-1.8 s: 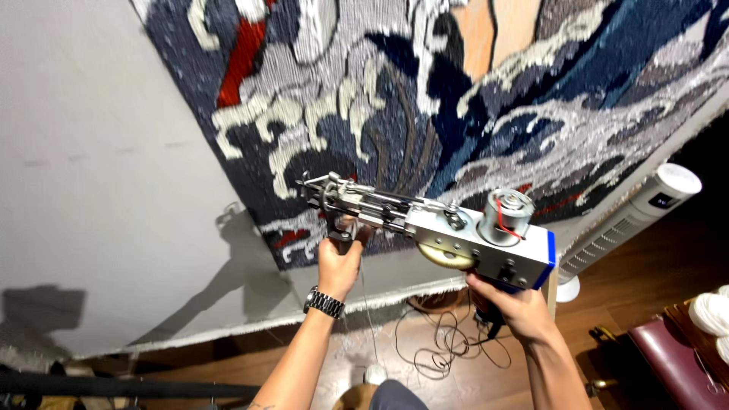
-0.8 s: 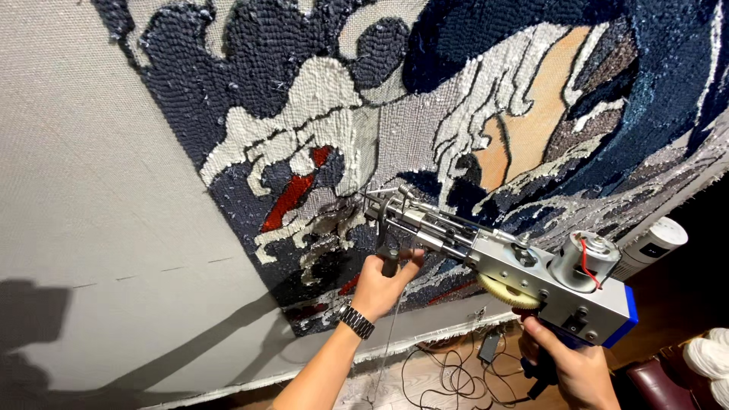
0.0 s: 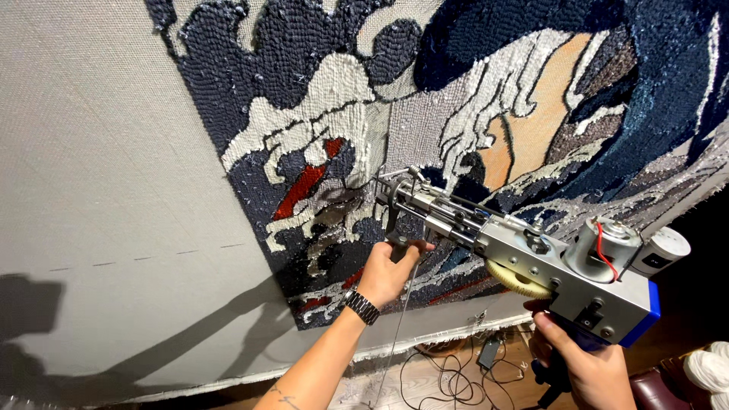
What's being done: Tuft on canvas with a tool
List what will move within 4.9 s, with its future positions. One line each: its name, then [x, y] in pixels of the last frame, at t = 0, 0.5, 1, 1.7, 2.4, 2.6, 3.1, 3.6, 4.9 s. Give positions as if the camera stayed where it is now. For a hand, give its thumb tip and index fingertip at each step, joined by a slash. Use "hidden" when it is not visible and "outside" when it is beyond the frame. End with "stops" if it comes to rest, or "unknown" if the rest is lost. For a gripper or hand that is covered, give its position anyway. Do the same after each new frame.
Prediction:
silver and blue tufting gun: [525, 260] [524, 229] [534, 212] [519, 181] [508, 169] [506, 167] [512, 157] [527, 168] [514, 194]
left hand: [416, 246]/[431, 250] [418, 223]/[429, 228] [419, 211]/[432, 216] [411, 188]/[424, 188] [401, 177]/[410, 170] [400, 174]/[407, 158] [401, 160]/[406, 145] [422, 167]/[428, 161] [412, 222]/[421, 227]
right hand: [539, 319]/[547, 323] [542, 295]/[548, 298] [552, 280]/[563, 278] [537, 252]/[539, 251] [525, 231]/[529, 239] [522, 230]/[535, 245] [528, 220]/[540, 235] [547, 230]/[528, 217] [541, 256]/[529, 251]

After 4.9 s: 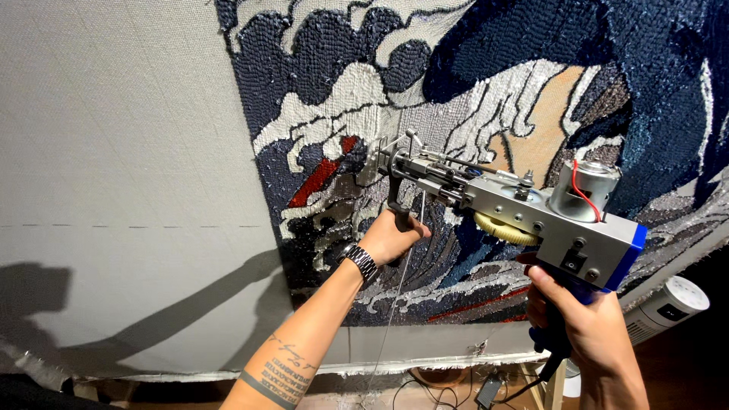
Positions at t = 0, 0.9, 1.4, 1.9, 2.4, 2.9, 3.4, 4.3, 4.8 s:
silver and blue tufting gun: [515, 213] [479, 201] [487, 204] [504, 216] [511, 221] [479, 204] [476, 212] [489, 207] [492, 197]
left hand: [418, 232]/[425, 238] [407, 193]/[405, 189] [404, 199]/[408, 188] [420, 203]/[425, 200] [423, 205]/[429, 202] [405, 194]/[407, 186] [403, 196]/[407, 189] [401, 195]/[407, 194] [404, 182]/[410, 179]
right hand: [533, 271]/[523, 266] [490, 255]/[495, 265] [497, 259]/[506, 273] [518, 268]/[508, 261] [522, 272]/[532, 284] [490, 259]/[490, 261] [483, 270]/[495, 274] [494, 261]/[505, 274] [499, 251]/[508, 262]

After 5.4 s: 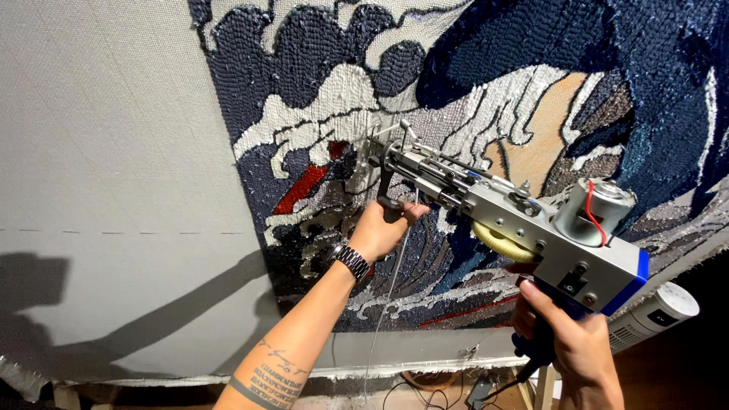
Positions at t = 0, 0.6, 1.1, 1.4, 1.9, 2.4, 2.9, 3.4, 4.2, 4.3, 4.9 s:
silver and blue tufting gun: [514, 227] [548, 245] [516, 244] [511, 241] [493, 229] [485, 223] [494, 221] [497, 208] [504, 186] [505, 184] [543, 208]
left hand: [424, 207]/[410, 218] [426, 231]/[423, 244] [417, 234]/[430, 237] [424, 234]/[424, 246] [421, 222]/[421, 223] [409, 211]/[405, 201] [402, 204]/[404, 211] [400, 192]/[409, 184] [408, 171]/[411, 170] [411, 169]/[414, 184] [433, 192]/[440, 192]
right hand: [524, 287]/[507, 271] [560, 306]/[535, 287] [533, 306]/[516, 288] [526, 303]/[511, 290] [506, 289]/[516, 299] [493, 278]/[502, 286] [501, 278]/[507, 284] [503, 267]/[506, 277] [512, 250]/[515, 255] [512, 249]/[519, 253] [552, 270]/[529, 253]

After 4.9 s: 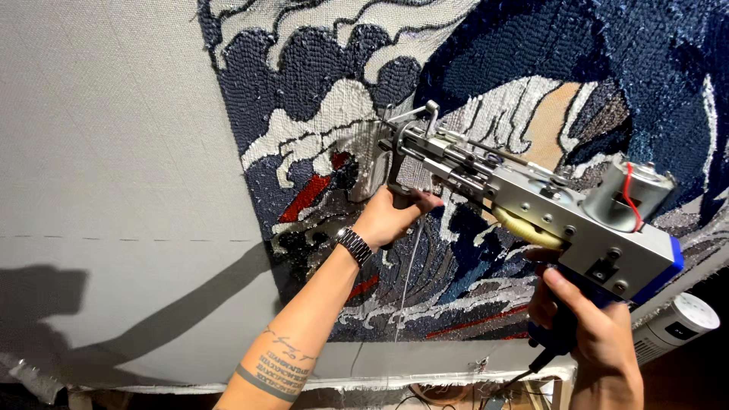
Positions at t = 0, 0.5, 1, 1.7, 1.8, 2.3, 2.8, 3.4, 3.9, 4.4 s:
silver and blue tufting gun: [540, 213] [555, 242] [510, 262] [496, 263] [495, 262] [479, 254] [491, 262] [469, 249] stops
left hand: [432, 199]/[439, 199] [437, 241]/[441, 247] [433, 246]/[436, 247] [426, 248]/[428, 247] [425, 248]/[426, 249] [419, 241]/[416, 236] [424, 245]/[421, 245] [414, 236]/[415, 237] [405, 235]/[399, 236] [392, 230]/[393, 242]
right hand: [549, 274]/[527, 258] [572, 304]/[549, 283] [530, 321]/[538, 331] [513, 317]/[522, 324] [510, 316]/[519, 318] [494, 308]/[500, 310] [505, 315]/[516, 328] [480, 304]/[486, 324] [473, 302]/[486, 314] [473, 303]/[486, 310]

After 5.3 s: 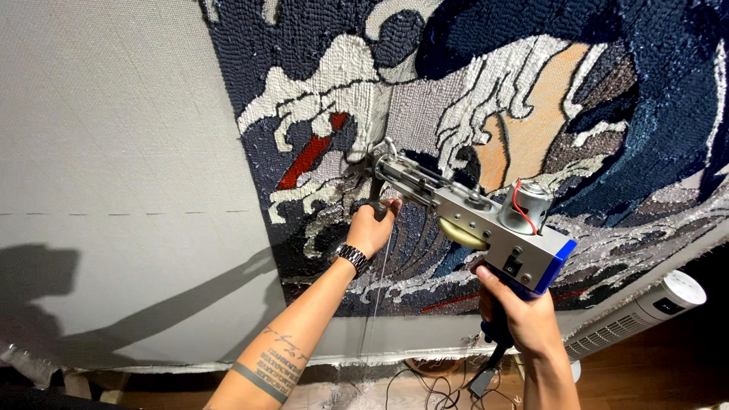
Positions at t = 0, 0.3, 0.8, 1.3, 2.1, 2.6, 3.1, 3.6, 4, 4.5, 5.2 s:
silver and blue tufting gun: [473, 222] [475, 218] [480, 208] [480, 196] [493, 172] [498, 161] [529, 175] [558, 204] [527, 225] [503, 233] [481, 223]
left hand: [393, 206]/[399, 210] [396, 199]/[399, 201] [397, 190]/[399, 202] [401, 174]/[401, 189] [406, 154]/[404, 168] [407, 148]/[399, 162] [424, 162]/[431, 171] [435, 203]/[446, 212] [437, 215]/[438, 214] [425, 221]/[423, 216] [416, 210]/[414, 205]
right hand: [479, 272]/[487, 282] [480, 271]/[488, 281] [484, 261]/[497, 276] [489, 250]/[498, 264] [501, 233]/[511, 243] [507, 220]/[513, 241] [538, 233]/[518, 221] [576, 267]/[550, 246] [546, 285]/[528, 267] [518, 286]/[526, 298] [495, 276]/[501, 280]

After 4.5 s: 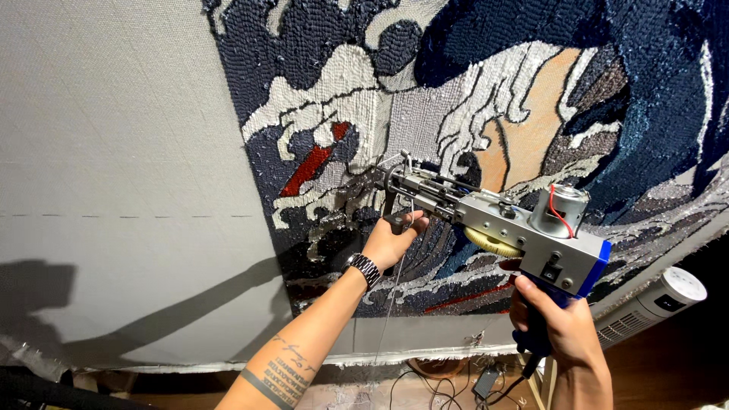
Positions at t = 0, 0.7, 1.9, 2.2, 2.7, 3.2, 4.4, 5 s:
silver and blue tufting gun: [502, 230] [481, 221] [480, 210] [484, 203] [489, 193] [495, 187] [502, 165] [524, 175]
left hand: [426, 220]/[424, 215] [417, 210]/[415, 206] [403, 188]/[391, 220] [402, 182]/[402, 184] [407, 173]/[400, 199] [410, 168]/[407, 172] [403, 148]/[405, 158] [419, 153]/[430, 161]
right hand: [518, 280]/[527, 292] [496, 272]/[502, 275] [488, 259]/[494, 268] [491, 254]/[499, 264] [500, 246]/[497, 248] [506, 239]/[510, 248] [514, 218]/[511, 232] [539, 228]/[526, 206]

